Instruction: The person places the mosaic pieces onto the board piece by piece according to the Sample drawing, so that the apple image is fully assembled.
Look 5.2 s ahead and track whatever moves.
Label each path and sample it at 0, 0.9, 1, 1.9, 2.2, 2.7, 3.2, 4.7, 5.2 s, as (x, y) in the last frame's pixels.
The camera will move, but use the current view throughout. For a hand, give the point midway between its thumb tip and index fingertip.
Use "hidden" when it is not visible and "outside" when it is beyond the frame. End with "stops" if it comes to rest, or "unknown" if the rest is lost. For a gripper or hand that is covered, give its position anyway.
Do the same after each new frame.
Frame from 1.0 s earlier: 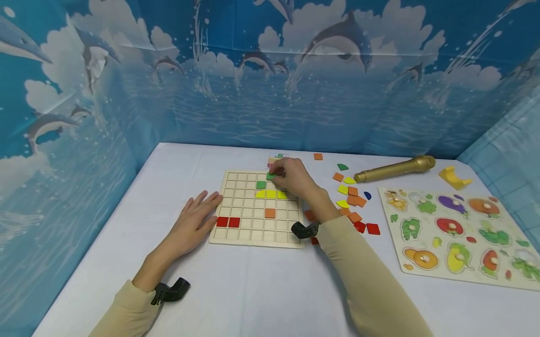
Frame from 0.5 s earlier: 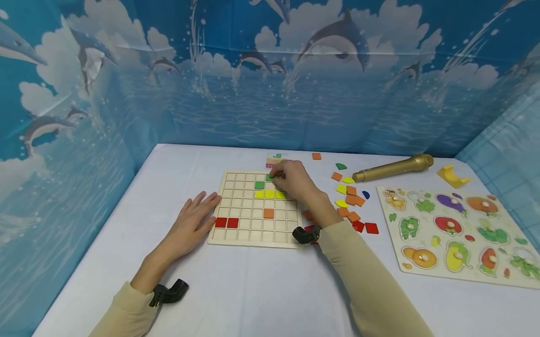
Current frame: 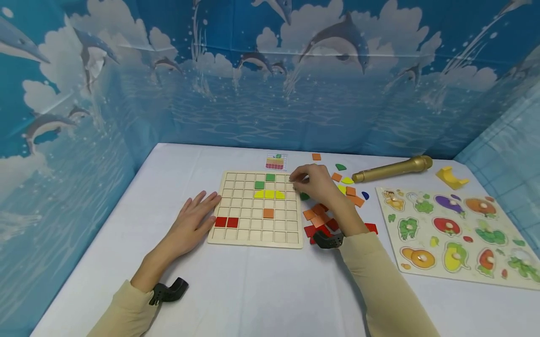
green rounded tile: (305, 197) (305, 197) (305, 196) (299, 192) (282, 187) (270, 185) stops
right hand: (300, 182) (311, 196) (311, 196) (307, 186) (291, 182) (277, 181) (276, 182) (347, 166) (344, 167)

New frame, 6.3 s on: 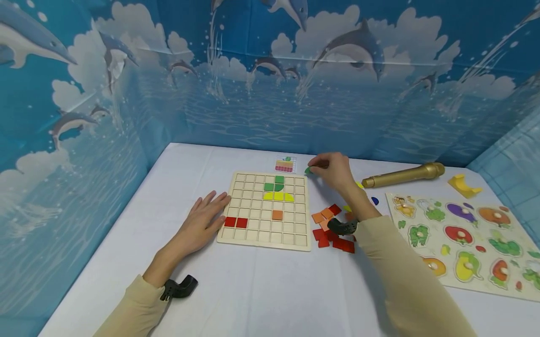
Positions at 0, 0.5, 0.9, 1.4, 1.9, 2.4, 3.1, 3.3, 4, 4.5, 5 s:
green cut-corner tile: (309, 171) (278, 175) (270, 180) stops
orange square tile: (326, 161) (326, 161) (326, 161) (326, 161) (326, 160) (325, 160) (323, 168) (322, 171) (290, 191) (277, 205) (278, 205)
right hand: (318, 166) (286, 170) (278, 176) (277, 174) (309, 159) (331, 160) (328, 169) (327, 170) (294, 191) (281, 204) (297, 192)

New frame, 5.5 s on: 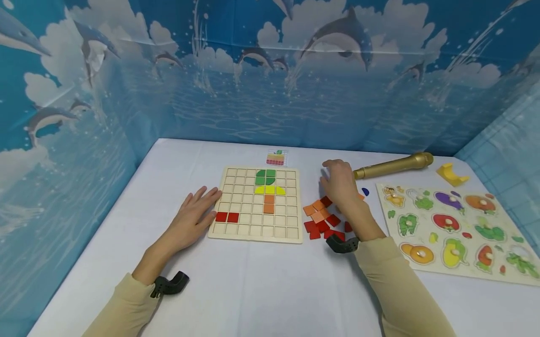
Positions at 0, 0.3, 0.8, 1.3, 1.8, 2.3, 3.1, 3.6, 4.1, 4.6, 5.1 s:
orange square tile: (332, 176) (331, 176) (328, 177) (295, 186) (280, 197) stops
yellow square tile: (341, 186) (341, 186) (341, 186) (341, 186) (341, 186) (341, 186) (341, 186) (341, 186) (340, 185) (333, 190) (329, 190)
right hand: (330, 172) (335, 177) (331, 176) (299, 185) (283, 198) (300, 183) (353, 182) (349, 184) (345, 185) (339, 189) (333, 190)

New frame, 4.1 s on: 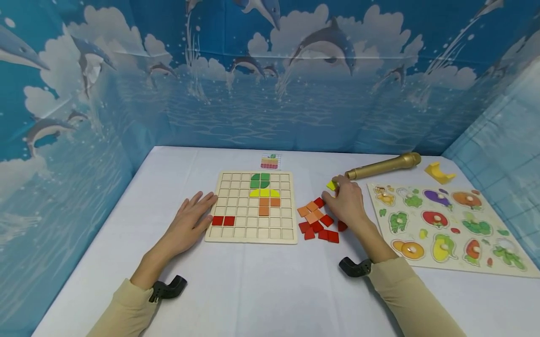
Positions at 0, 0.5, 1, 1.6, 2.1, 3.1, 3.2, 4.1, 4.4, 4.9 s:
yellow square tile: (332, 185) (325, 190) (321, 190) (320, 191) (305, 184) (243, 188) (239, 189) (234, 192) stops
right hand: (337, 186) (331, 189) (326, 191) (324, 192) (309, 184) (248, 190) (245, 191) (245, 191) (267, 185) (308, 180)

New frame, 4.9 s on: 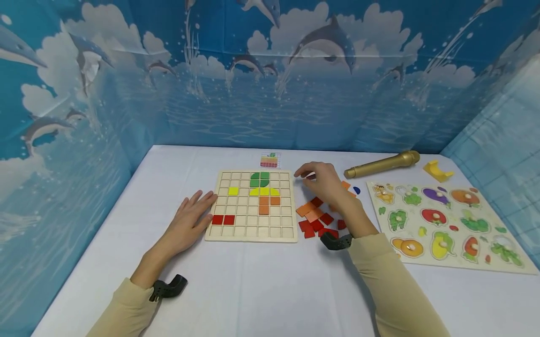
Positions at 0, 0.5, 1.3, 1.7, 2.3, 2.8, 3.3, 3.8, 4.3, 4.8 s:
yellow rounded tile: (322, 180) (322, 179) (318, 185) (317, 186) (314, 183) (309, 184) (278, 182) (243, 184) (224, 190) (222, 192)
right hand: (308, 178) (324, 182) (323, 185) (322, 186) (320, 184) (317, 181) (288, 179) (252, 181) (233, 186) (231, 188)

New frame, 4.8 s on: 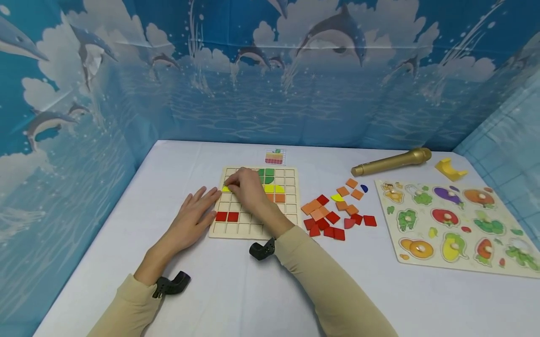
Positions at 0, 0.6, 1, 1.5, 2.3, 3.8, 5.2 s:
yellow square tile: (337, 198) (337, 198) (337, 198) (337, 197) (336, 197) (334, 189) (256, 186)
right hand: (235, 185) (247, 180) (277, 179) (321, 182) (341, 197) (338, 189) (268, 181)

